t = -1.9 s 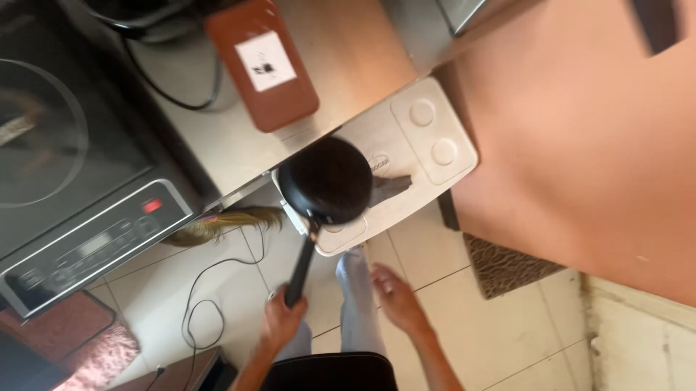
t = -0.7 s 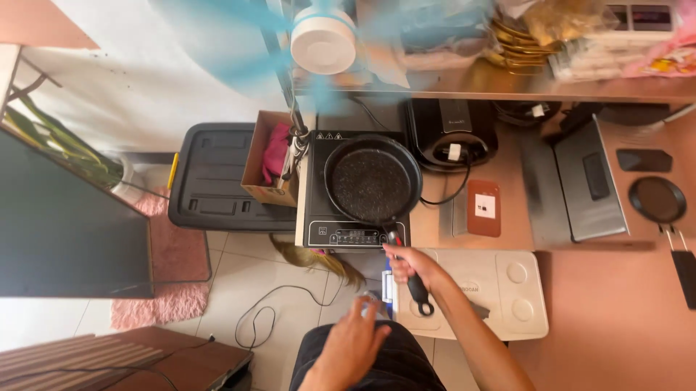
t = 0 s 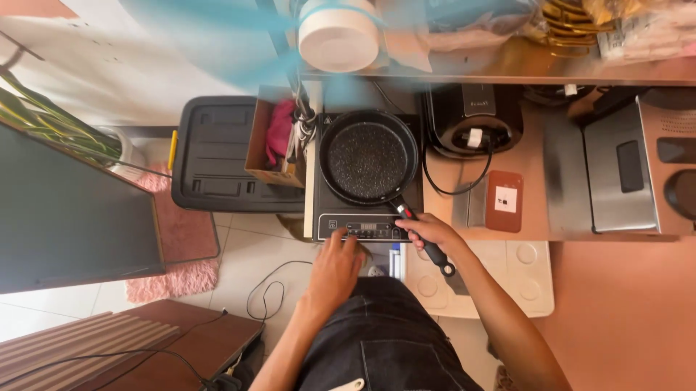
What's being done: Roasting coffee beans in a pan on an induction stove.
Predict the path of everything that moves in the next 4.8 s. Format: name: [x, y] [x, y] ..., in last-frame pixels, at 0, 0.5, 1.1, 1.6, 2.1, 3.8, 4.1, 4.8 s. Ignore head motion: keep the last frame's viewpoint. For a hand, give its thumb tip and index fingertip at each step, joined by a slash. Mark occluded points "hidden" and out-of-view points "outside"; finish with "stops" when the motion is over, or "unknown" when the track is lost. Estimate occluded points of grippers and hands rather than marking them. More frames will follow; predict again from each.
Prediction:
black speckled frying pan: [369, 157] [375, 138] stops
left hand: [361, 258]/[355, 240] [350, 267]/[340, 251] [350, 271]/[338, 254] [348, 272]/[336, 259] [347, 271]/[334, 259] [273, 156]/[253, 147] [355, 172]/[349, 163] [302, 141]/[312, 134]
right hand: [398, 222]/[408, 228] [401, 247]/[414, 220] [391, 255]/[405, 220] [385, 251]/[396, 218] [373, 253]/[389, 219] unknown

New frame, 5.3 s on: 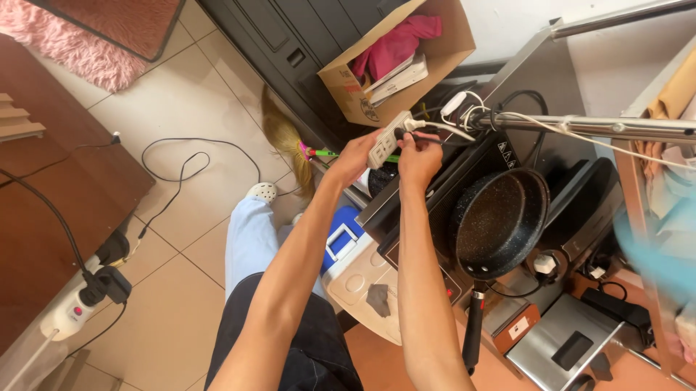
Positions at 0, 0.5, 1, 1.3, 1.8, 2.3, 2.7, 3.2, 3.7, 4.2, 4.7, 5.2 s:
cream power strip: [389, 139] [385, 173] stops
black stove plug: [400, 134] [393, 168] stops
left hand: [371, 135]/[384, 130] [358, 144]/[359, 151] [261, 273]/[269, 275] [266, 278]/[270, 279] [363, 272]/[355, 245] [364, 276]/[356, 243] [360, 275]/[352, 243] [360, 282]/[349, 249] [388, 301]/[411, 275] [385, 299]/[412, 270] stops
right hand: [407, 133]/[412, 133] [381, 201]/[395, 183] [431, 326]/[463, 301] [426, 327]/[450, 298] [425, 326]/[453, 299] [427, 327]/[452, 296] [419, 330]/[436, 293] [441, 348]/[463, 321] [463, 342]/[483, 320] stops

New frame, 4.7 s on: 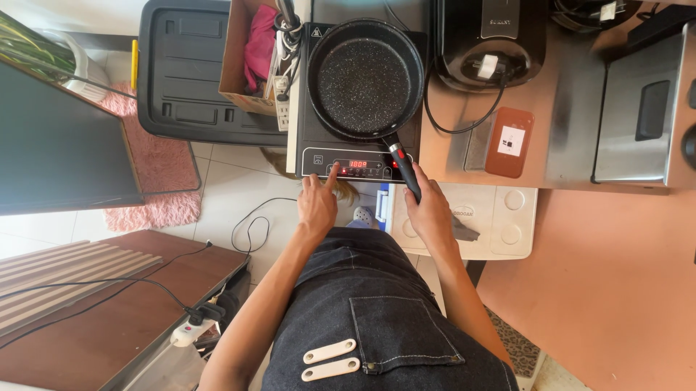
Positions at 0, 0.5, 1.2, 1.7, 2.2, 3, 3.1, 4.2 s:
black speckled frying pan: [365, 79] [365, 79] [365, 79] [365, 79] [364, 104] [430, 93] stops
yellow tub lid: hidden hidden hidden hidden hidden [528, 127] [522, 126] [581, 74]
left hand: [331, 196]/[335, 160] [330, 193]/[336, 159] [331, 211]/[329, 175] [382, 181]/[355, 180] [380, 205]/[381, 198] [518, 111]/[533, 95] [516, 109]/[520, 92] [565, 101]/[560, 90]
right hand: [406, 190]/[416, 162] [405, 188]/[416, 161] [420, 176]/[431, 154] unknown

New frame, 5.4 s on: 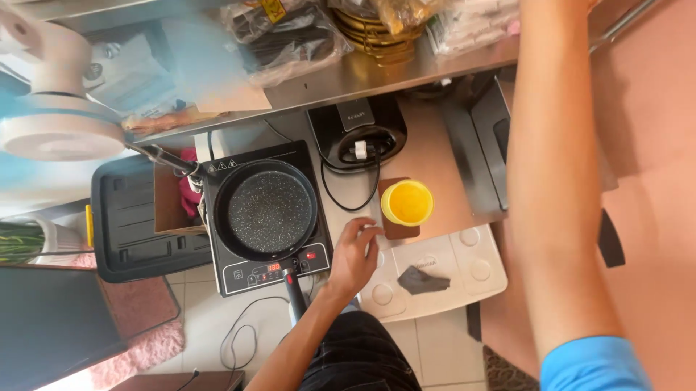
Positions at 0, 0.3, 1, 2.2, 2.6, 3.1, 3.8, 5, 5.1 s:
black speckled frying pan: [265, 211] [265, 211] [265, 211] [265, 211] [265, 211] [265, 211] [243, 198] [202, 222] [208, 222]
yellow margarine tub: [407, 203] [407, 203] [407, 203] [407, 203] [407, 203] [383, 189] [349, 184] stops
white basting brush: hidden hidden [490, 163] [428, 196] [434, 191] [394, 184] [339, 214] [258, 189] [236, 229]
clear plastic cup: hidden hidden [361, 196] [343, 206] stops
left hand: [373, 238]/[378, 230] [411, 149]/[370, 96] [380, 207]/[348, 184] [416, 221]/[399, 173] [433, 213]/[426, 162] [399, 220]/[363, 170] [301, 265]/[301, 280] [259, 318]/[252, 319] [260, 318]/[253, 320]

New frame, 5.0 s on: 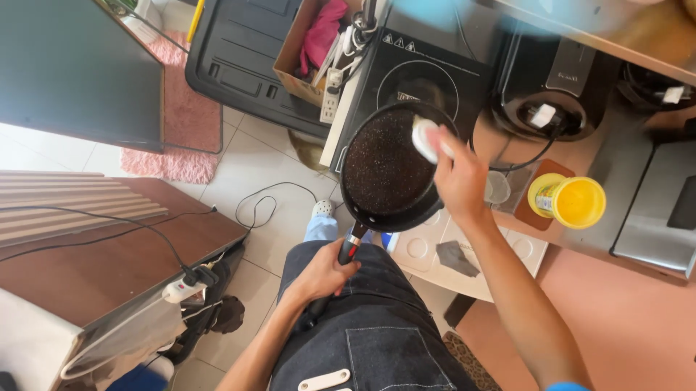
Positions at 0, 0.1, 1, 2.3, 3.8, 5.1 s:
black speckled frying pan: [398, 166] [396, 166] [369, 142] [388, 145] [350, 141] [398, 156]
white basting brush: [431, 140] [383, 169] [652, 210] [391, 171] [536, 197] [450, 179]
left hand: [360, 265]/[352, 261] [358, 263]/[349, 261] [349, 242]/[346, 233] [364, 233]/[359, 233] [323, 236]/[318, 236] [362, 250]/[358, 244]
right hand: [427, 159]/[418, 147] [395, 180]/[384, 167] [680, 209]/[674, 205] [402, 158]/[400, 155] [562, 211]/[562, 203] [477, 176]/[472, 169]

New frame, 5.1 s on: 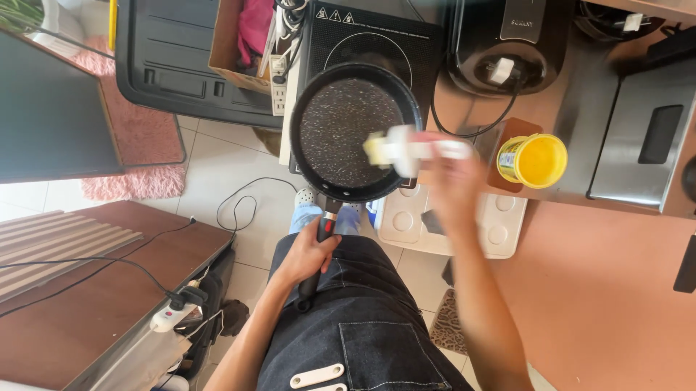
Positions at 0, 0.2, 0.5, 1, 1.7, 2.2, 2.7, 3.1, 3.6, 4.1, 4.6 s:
black speckled frying pan: [356, 134] [358, 141] [370, 138] [383, 135] [370, 128] [375, 126] [384, 132] [406, 144] [374, 135] [384, 137] [380, 129]
white basting brush: [413, 150] [377, 100] [345, 171] [395, 105] [389, 183] [375, 176] [337, 118] [348, 124] [412, 160] [582, 156] [605, 155]
left hand: [339, 238]/[335, 232] [340, 243]/[337, 235] [338, 246]/[339, 236] [341, 243]/[340, 230] [340, 235]/[336, 222] [340, 235]/[335, 228] [340, 244]/[338, 236] [346, 252]/[343, 243] [341, 248]/[340, 237] [337, 260]/[340, 243] [338, 262]/[336, 246]
right hand: [441, 142]/[435, 135] [377, 105]/[371, 95] [361, 163]/[349, 152] [403, 118]/[393, 109] [408, 183]/[402, 174] [391, 170]/[386, 167] [353, 114]/[346, 111] [349, 115]/[342, 112] [428, 155]/[419, 151] [600, 146]/[594, 144] [621, 148]/[617, 143]

